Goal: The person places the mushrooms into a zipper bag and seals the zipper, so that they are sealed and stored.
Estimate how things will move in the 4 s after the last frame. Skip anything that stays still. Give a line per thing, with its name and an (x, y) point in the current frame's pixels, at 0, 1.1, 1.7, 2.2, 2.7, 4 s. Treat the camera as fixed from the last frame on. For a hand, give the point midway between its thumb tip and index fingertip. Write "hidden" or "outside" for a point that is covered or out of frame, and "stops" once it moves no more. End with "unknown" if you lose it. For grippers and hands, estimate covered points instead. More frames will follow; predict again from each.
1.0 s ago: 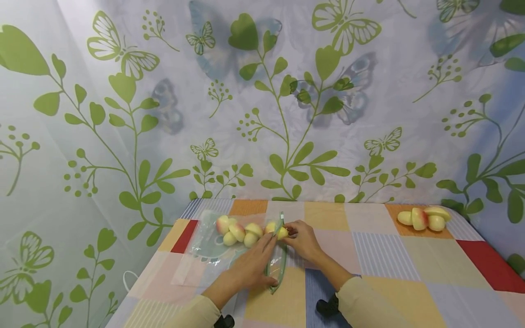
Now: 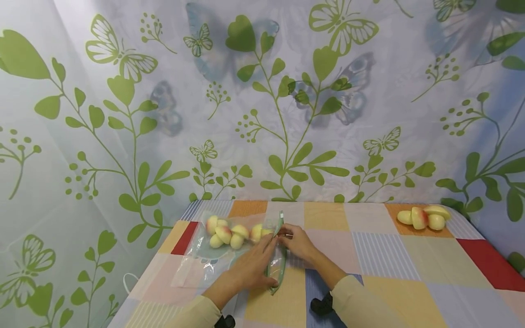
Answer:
right hand: (279, 236) (300, 230) (308, 230) (315, 230) (325, 229) (363, 229)

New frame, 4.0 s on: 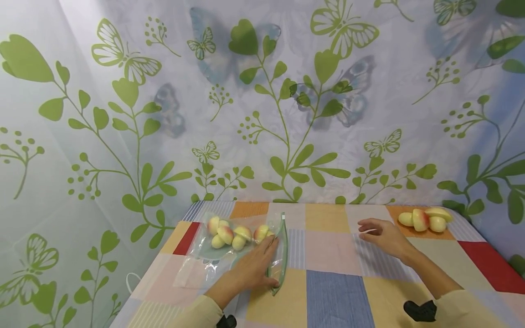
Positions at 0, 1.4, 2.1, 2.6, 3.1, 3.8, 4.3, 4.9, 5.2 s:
yellow mushroom with reddish cap: (438, 220) (438, 220) (438, 220) (438, 220) (438, 220) (435, 218) (444, 219) (454, 217) (456, 219)
right hand: (364, 231) (430, 224) (450, 229) (454, 228) (452, 227) (448, 226) (455, 226) (471, 226) (474, 225)

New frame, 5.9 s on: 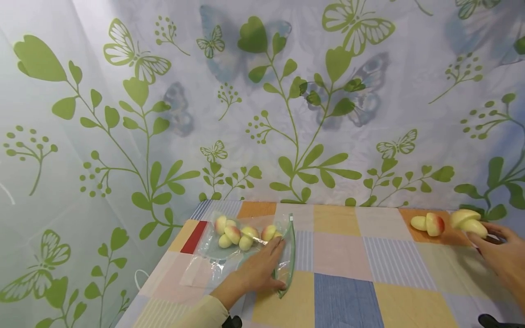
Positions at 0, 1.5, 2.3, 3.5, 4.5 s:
yellow mushroom with reddish cap: hidden (420, 227) (393, 227) (356, 232) (320, 241)

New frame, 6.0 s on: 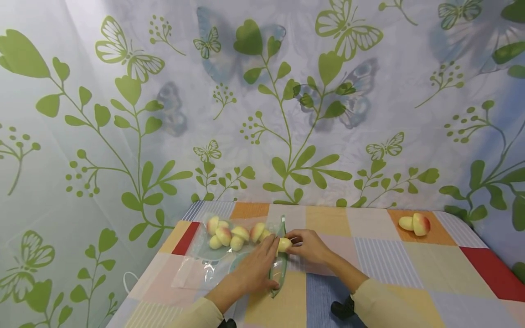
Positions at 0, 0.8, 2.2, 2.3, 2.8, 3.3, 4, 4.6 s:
yellow mushroom with reddish cap: (281, 244) (266, 236) (261, 237) stops
right hand: (288, 246) (281, 246) (279, 243) (279, 243) (292, 241) (302, 236) (320, 232) (338, 228)

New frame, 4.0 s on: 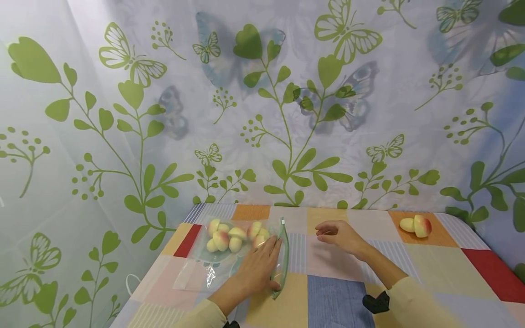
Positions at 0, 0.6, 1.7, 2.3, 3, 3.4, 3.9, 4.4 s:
right hand: (321, 234) (339, 230) (377, 222) (394, 218) (432, 217) (432, 220) (423, 222) (425, 222)

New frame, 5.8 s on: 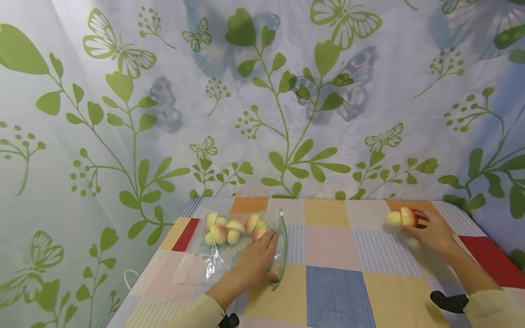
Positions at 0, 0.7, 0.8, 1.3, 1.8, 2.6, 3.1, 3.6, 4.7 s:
yellow mushroom with reddish cap: (402, 218) (385, 223) (382, 224) (371, 229) (361, 234) (344, 239) (334, 239) (322, 240) (291, 244)
right hand: (410, 218) (393, 224) (390, 224) (378, 230) (367, 235) (351, 239) (340, 240) (328, 241) (298, 245)

